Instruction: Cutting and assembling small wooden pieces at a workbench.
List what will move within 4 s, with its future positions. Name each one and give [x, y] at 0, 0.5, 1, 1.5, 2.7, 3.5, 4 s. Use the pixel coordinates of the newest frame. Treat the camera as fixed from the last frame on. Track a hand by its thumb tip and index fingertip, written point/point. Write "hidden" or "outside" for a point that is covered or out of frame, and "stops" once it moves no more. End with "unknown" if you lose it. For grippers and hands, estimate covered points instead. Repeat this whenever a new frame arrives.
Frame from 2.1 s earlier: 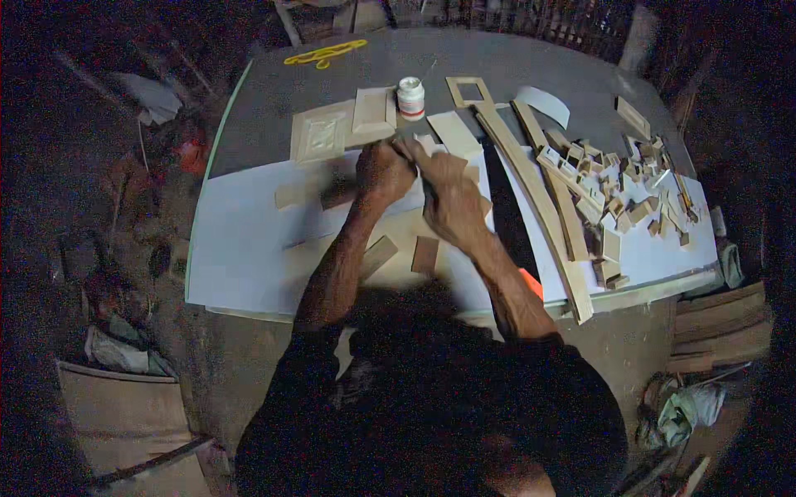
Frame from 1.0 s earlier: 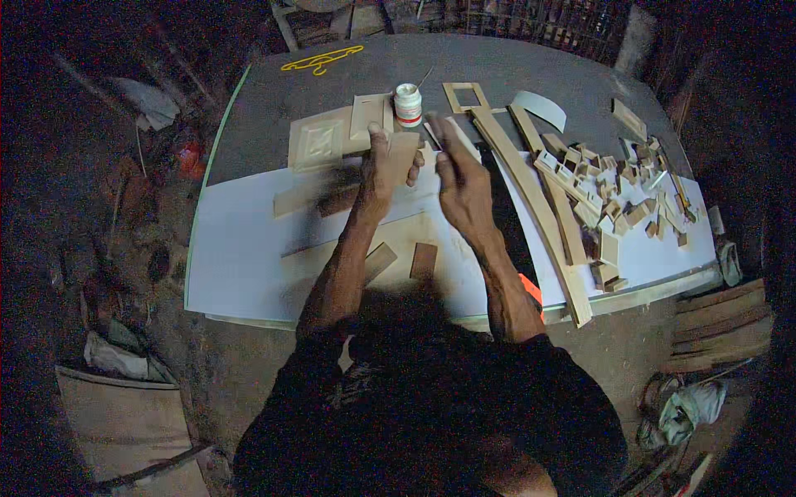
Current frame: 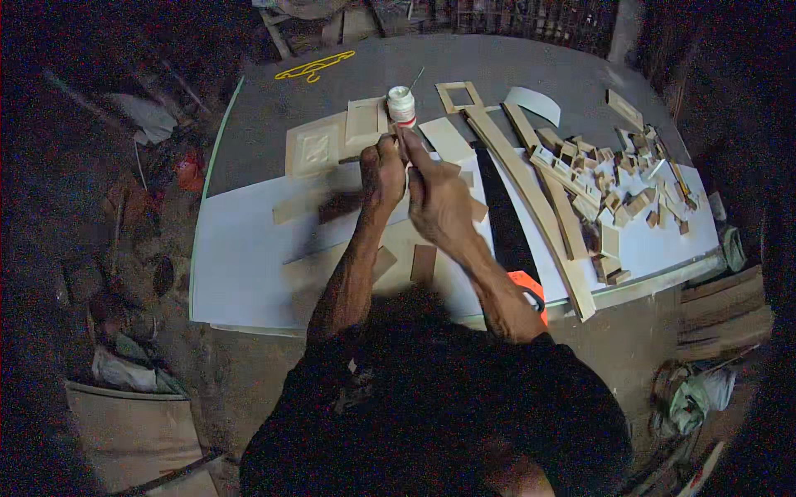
small pale wooden panel: [400, 149] [407, 154] [402, 168] [408, 169] [409, 179] [424, 178] [399, 169]
dark reddish sanding stick: [409, 143] [417, 135] [411, 153] [466, 151] [467, 150] [445, 133] [433, 148]
left hand: [392, 142]/[401, 151] [400, 151]/[391, 150] [380, 134]/[415, 154] [389, 143]/[405, 136] [405, 174]/[408, 162] [413, 159]/[410, 155] [392, 165]/[407, 163]
right hand: [416, 165]/[412, 124] [411, 174]/[408, 133] [447, 171]/[428, 145] [462, 172]/[467, 144] [465, 175]/[461, 153] [450, 160]/[448, 128] [442, 180]/[433, 159]

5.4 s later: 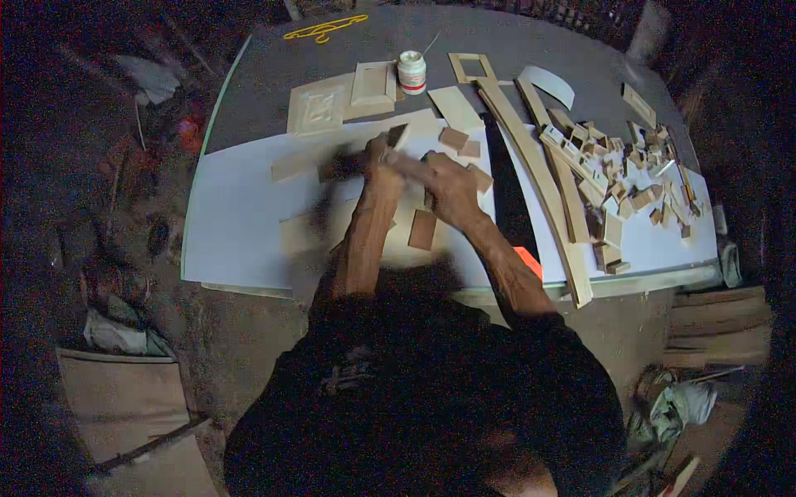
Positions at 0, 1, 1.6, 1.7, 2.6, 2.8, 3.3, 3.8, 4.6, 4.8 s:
small pale wooden panel: [397, 138] [414, 139] [413, 153] [403, 150] [435, 182] [466, 178] [476, 181] [485, 174] [471, 168] [470, 153]
dark reddish sanding stick: [404, 165] [450, 109] [464, 123] [429, 152] [524, 177] stops
small brown rectangular wood piece: [422, 230] [422, 230] [422, 230] [422, 230] [422, 230] [422, 230] [422, 230] [426, 220] [432, 162] [432, 162]
long tan wooden slat: [386, 225] [386, 225] [386, 225] [386, 225] [386, 225] [386, 225] [379, 229] [361, 233] [369, 229] [371, 228]
left hand: [380, 137]/[389, 139] [404, 128]/[415, 131] [402, 140]/[413, 151] [398, 142]/[405, 151] [432, 180]/[436, 174] [384, 184]/[384, 181] [386, 219]/[377, 215] [432, 232]/[415, 196] [399, 193]/[389, 162] [369, 219]/[350, 194]
right hand: [442, 162]/[425, 137] [448, 141]/[442, 108] [464, 158]/[454, 132] [462, 165]/[449, 135] [439, 193]/[437, 191] [463, 184]/[466, 179] [480, 190]/[477, 187] [489, 184]/[487, 179] [468, 180]/[486, 158] [467, 170]/[485, 143]

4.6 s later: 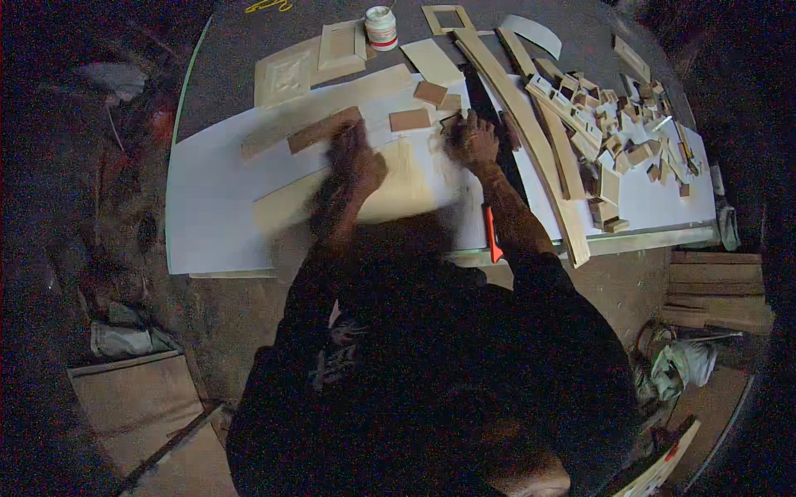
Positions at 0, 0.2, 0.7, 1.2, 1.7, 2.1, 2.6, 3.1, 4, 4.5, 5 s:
small pale wooden panel: [453, 123] [450, 107] [450, 106] [455, 118] stops
long tan wooden slat: [348, 197] [350, 196] [356, 188] [378, 175] [390, 180] [393, 179] [389, 176] [374, 191] stops
tiny wooden strip: hidden hidden hidden [403, 159] [417, 173] [421, 171] [434, 167] [462, 191] [421, 184] [422, 183] [409, 179]
left hand: [376, 156]/[362, 125] [347, 186]/[324, 163] [365, 201]/[351, 173] [385, 189]/[373, 155] [396, 196]/[391, 160] [406, 195]/[400, 163] [406, 191]/[398, 166] [398, 204]/[391, 172] [388, 191]/[385, 175] [388, 188]/[385, 175] [384, 180]/[388, 173]
right hand: [450, 135]/[469, 112] [448, 125]/[466, 96] [430, 140]/[433, 119] [401, 170]/[399, 157] [421, 168]/[412, 169] [424, 166]/[414, 165] [446, 181]/[440, 181] [465, 200]/[464, 202] [419, 188]/[429, 185] [420, 191]/[422, 183] [418, 189]/[421, 180]

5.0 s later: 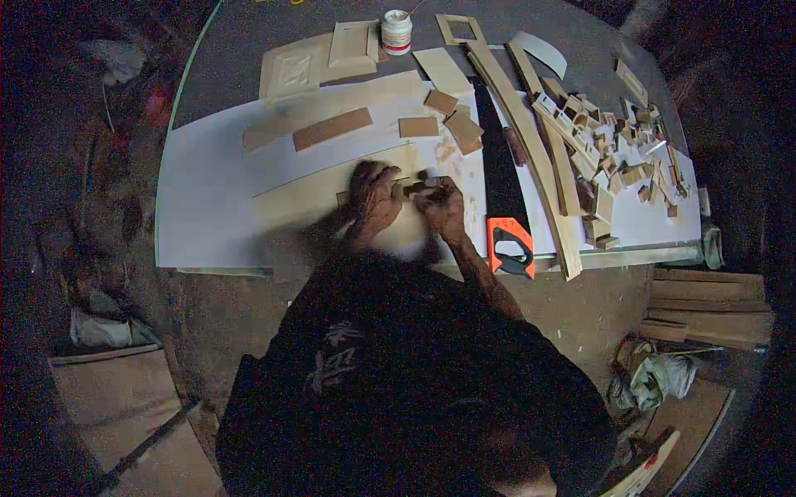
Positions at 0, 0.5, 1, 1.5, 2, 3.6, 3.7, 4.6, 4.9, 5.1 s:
left hand: [388, 185]/[392, 178] [416, 184]/[418, 176] [425, 194]/[425, 182] [394, 200]/[385, 177] [395, 207]/[385, 181] stops
right hand: [421, 196]/[424, 187] [427, 168]/[413, 176] [424, 163]/[416, 179] [413, 190]/[415, 174] [411, 208]/[409, 190] [408, 212]/[404, 193] [409, 212]/[404, 192] [411, 207]/[410, 187] stops

